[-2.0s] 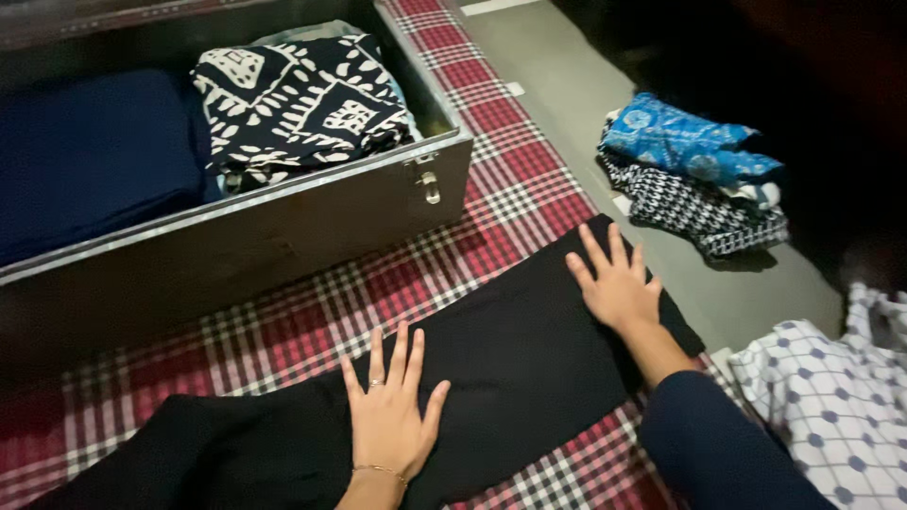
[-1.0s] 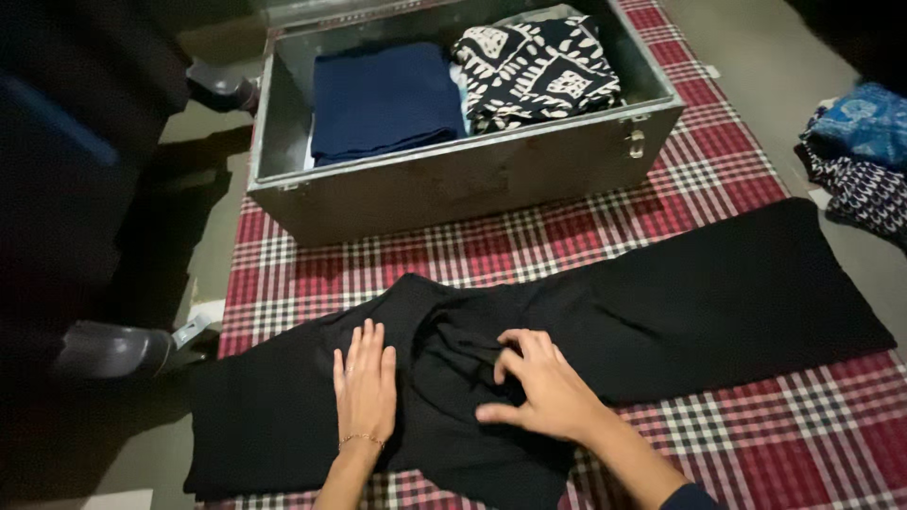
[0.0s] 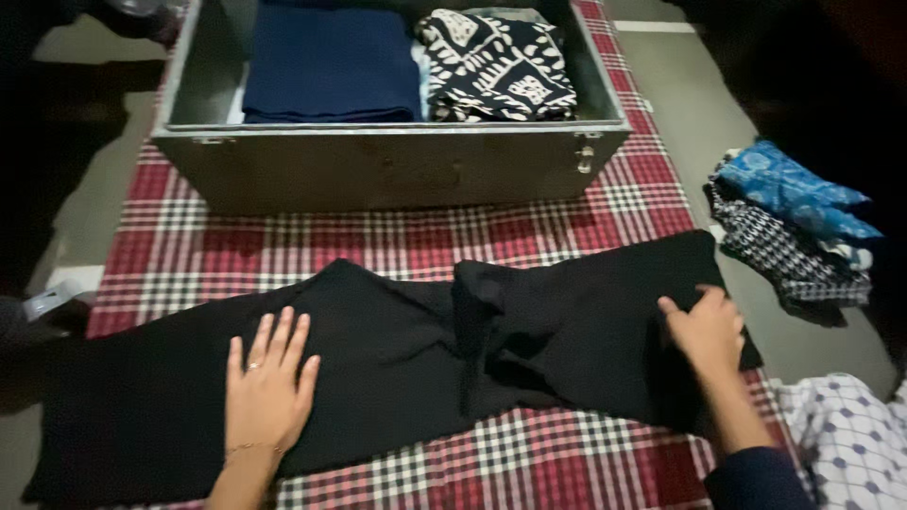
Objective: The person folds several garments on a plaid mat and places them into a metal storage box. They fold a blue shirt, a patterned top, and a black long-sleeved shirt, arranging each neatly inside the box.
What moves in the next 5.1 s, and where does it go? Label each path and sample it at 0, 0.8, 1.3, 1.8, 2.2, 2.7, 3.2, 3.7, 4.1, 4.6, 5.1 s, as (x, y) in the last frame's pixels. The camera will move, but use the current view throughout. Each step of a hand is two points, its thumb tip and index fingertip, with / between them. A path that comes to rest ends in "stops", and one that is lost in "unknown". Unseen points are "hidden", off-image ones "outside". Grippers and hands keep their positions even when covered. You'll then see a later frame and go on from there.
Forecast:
black pants: (411, 361) (416, 358) (414, 362) (421, 359) (427, 362) (438, 361) (438, 359) (445, 355) (442, 355) (431, 353) (424, 353)
left hand: (314, 361)/(302, 316) (304, 371)/(294, 328) (315, 363)/(302, 321) (390, 391)/(388, 343) (386, 395)/(387, 347) (381, 396)/(379, 348) (439, 398)/(443, 347) (433, 393)/(438, 337) (432, 393)/(434, 337) (433, 392)/(434, 336) (382, 356)/(364, 310)
right hand: (662, 302)/(707, 288) (748, 289)/(766, 282) (762, 263)/(801, 269) (590, 382)/(572, 363) (590, 374)/(581, 362) (536, 321)/(525, 302) (457, 272)/(464, 272) (441, 266)/(449, 255) (418, 267)/(425, 257) (395, 257)/(407, 244) (590, 273)/(583, 252)

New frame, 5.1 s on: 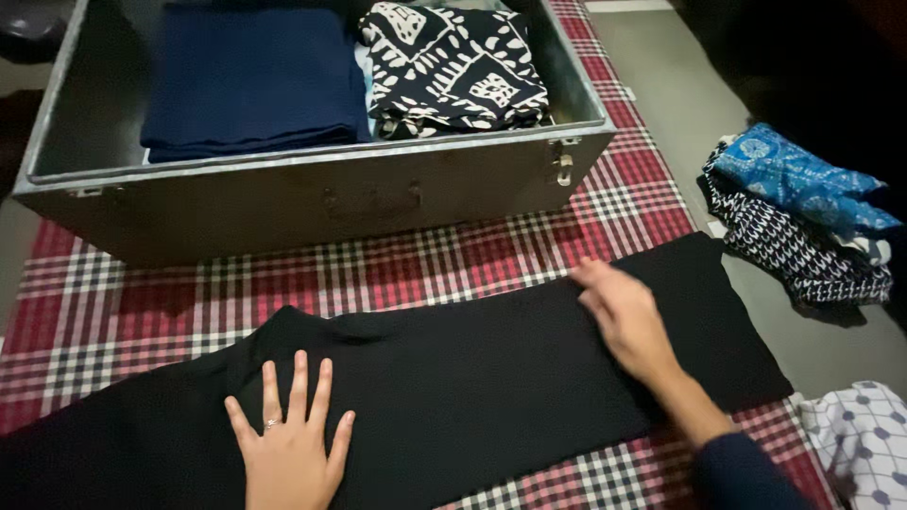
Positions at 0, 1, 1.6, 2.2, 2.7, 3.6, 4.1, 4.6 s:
black pants: (397, 408) (392, 409) (389, 411) (392, 415) (388, 414) (367, 419) (360, 420) (346, 419)
left hand: (348, 416)/(325, 364) (349, 415)/(328, 362) (349, 413)/(329, 362) (354, 400)/(335, 348) (355, 401)/(335, 350) (348, 409)/(330, 359) stops
right hand: (582, 301)/(574, 276) (697, 269)/(746, 259) (709, 296)/(774, 310) (729, 313)/(793, 300) (688, 305)/(719, 251) (559, 340)/(564, 297) (528, 359)/(532, 308) (457, 396)/(459, 346)

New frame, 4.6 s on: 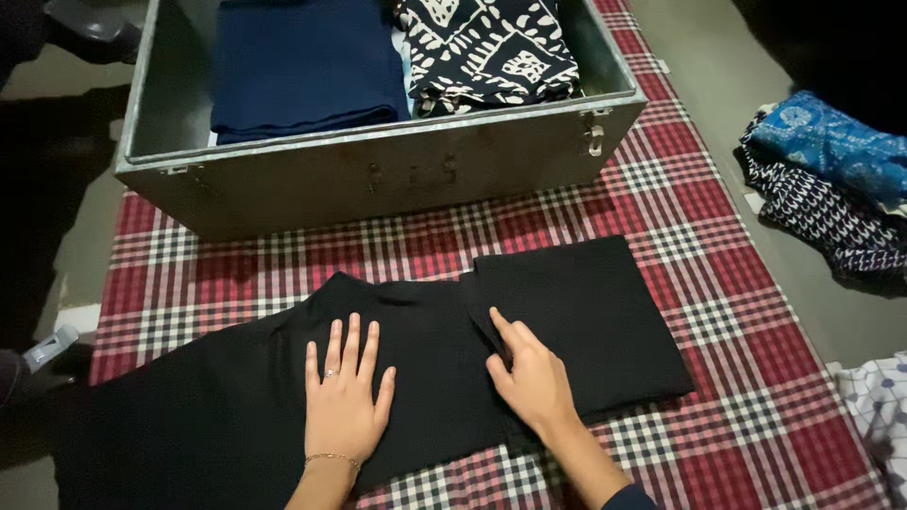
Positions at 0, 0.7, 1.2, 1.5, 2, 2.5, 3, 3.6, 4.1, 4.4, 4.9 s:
black pants: (390, 375) (389, 380) (385, 381) (384, 384) (382, 381) (367, 390) (340, 405) (299, 413) (240, 437) stops
left hand: (391, 370)/(373, 323) (391, 371)/(373, 325) (391, 370)/(372, 324) (390, 372)/(372, 326) (390, 371)/(371, 325) (370, 352)/(370, 339) (253, 398)/(247, 368) (92, 441)/(61, 397) (112, 438)/(78, 396) (183, 437)/(148, 397) (247, 420)/(216, 376)
right hand: (492, 352)/(494, 307) (512, 346)/(514, 313) (478, 371)/(488, 326) (488, 366)/(491, 325) (465, 374)/(467, 332) (388, 403)/(389, 357) (242, 472)/(238, 421) outside/(131, 456) (147, 503)/(138, 454) (226, 440)/(227, 381) (414, 350)/(439, 312)

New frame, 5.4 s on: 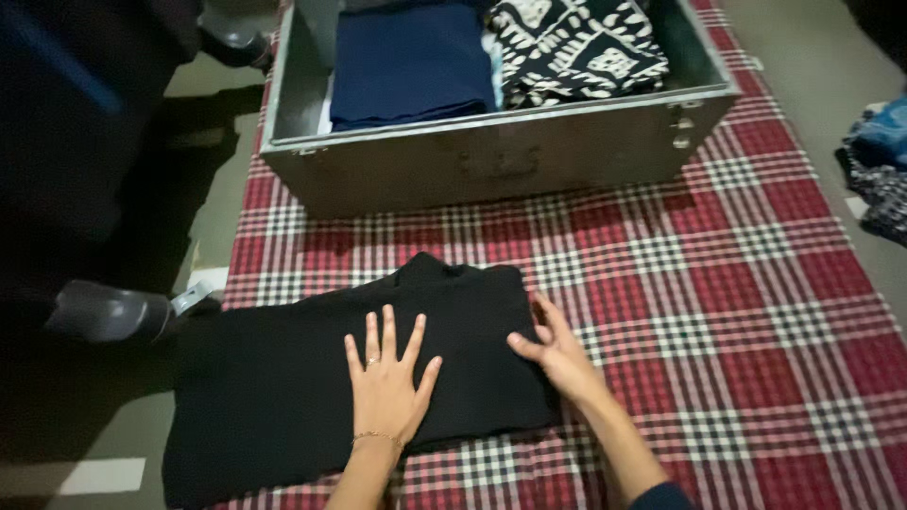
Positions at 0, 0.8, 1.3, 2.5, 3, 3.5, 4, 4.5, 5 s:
black pants: (368, 375) (792, 354) (659, 283) (470, 344) (465, 348) (480, 351) stops
left hand: (437, 358)/(419, 315) (722, 217)/(716, 172) (448, 242)/(522, 233) (415, 347)/(397, 304) (398, 350)/(369, 311) (431, 367)/(410, 320) (471, 356)/(456, 302) (447, 307)/(438, 265) (452, 314)/(438, 267)
right hand: (511, 340)/(530, 298) (870, 243)/(887, 83) (474, 272)/(482, 140) (489, 344)/(495, 296) (607, 303)/(666, 279) (618, 311)/(631, 303) (530, 314)/(557, 274) (460, 397)/(463, 337) (500, 333)/(506, 305)

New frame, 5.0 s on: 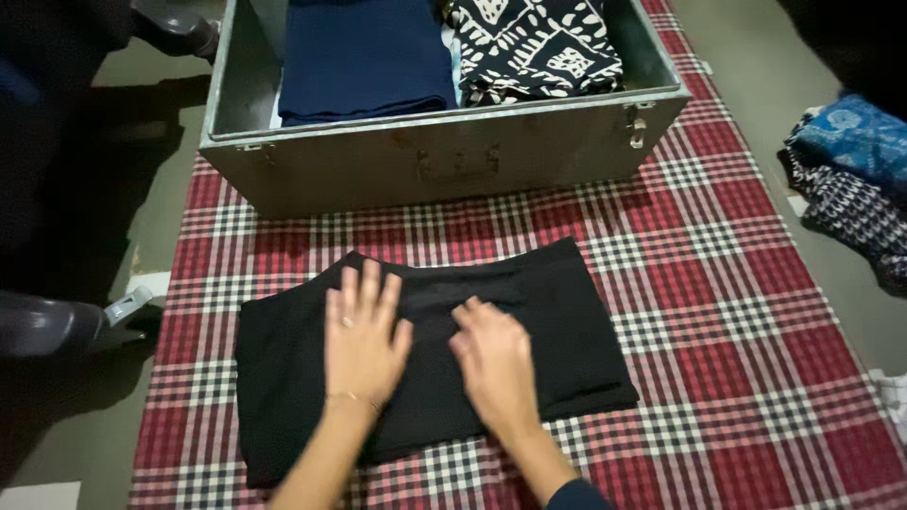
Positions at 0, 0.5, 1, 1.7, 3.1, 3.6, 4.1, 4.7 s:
black pants: (429, 357) (441, 369) (443, 360) (443, 360) (458, 360) (464, 356) (448, 360) (456, 370)
left hand: (406, 322)/(391, 275) (533, 460)/(544, 406) (444, 345)/(429, 299) (383, 340)/(365, 300) (231, 300)/(212, 299) (256, 294)/(253, 290) (287, 299)/(278, 296) (307, 278)/(298, 283)
right hand: (454, 341)/(460, 312) (487, 265)/(496, 258) (448, 328)/(455, 283) (487, 331)/(490, 289) (269, 506)/(262, 459) (296, 339)/(304, 333) (346, 313)/(347, 305) (334, 358)/(339, 310)

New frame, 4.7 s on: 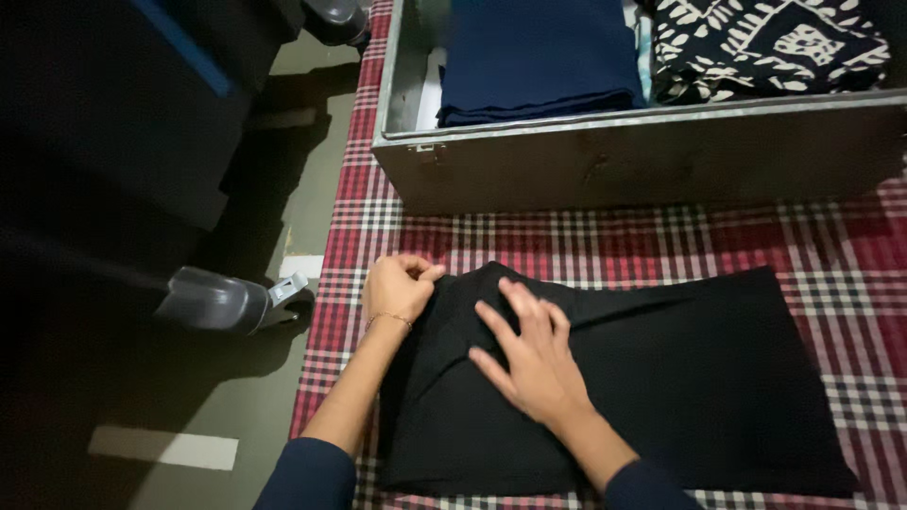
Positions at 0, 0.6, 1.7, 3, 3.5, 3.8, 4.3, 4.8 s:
black pants: (602, 390) (602, 384) (601, 390) (599, 392) (599, 392) (599, 392) (599, 392) (572, 383)
left hand: (443, 268)/(432, 270) (441, 269)/(434, 268) (467, 264)/(460, 256) (483, 427)/(468, 373) (525, 373)/(497, 321) (565, 398)/(555, 345) (582, 400)/(572, 345) (601, 392)/(594, 340)
right hand: (474, 357)/(482, 307) (505, 477)/(525, 471) (628, 437)/(634, 423) (722, 432)/(750, 385) (646, 401)/(675, 348) (578, 400)/(598, 345) (736, 370)/(845, 353) (705, 377)/(781, 378)

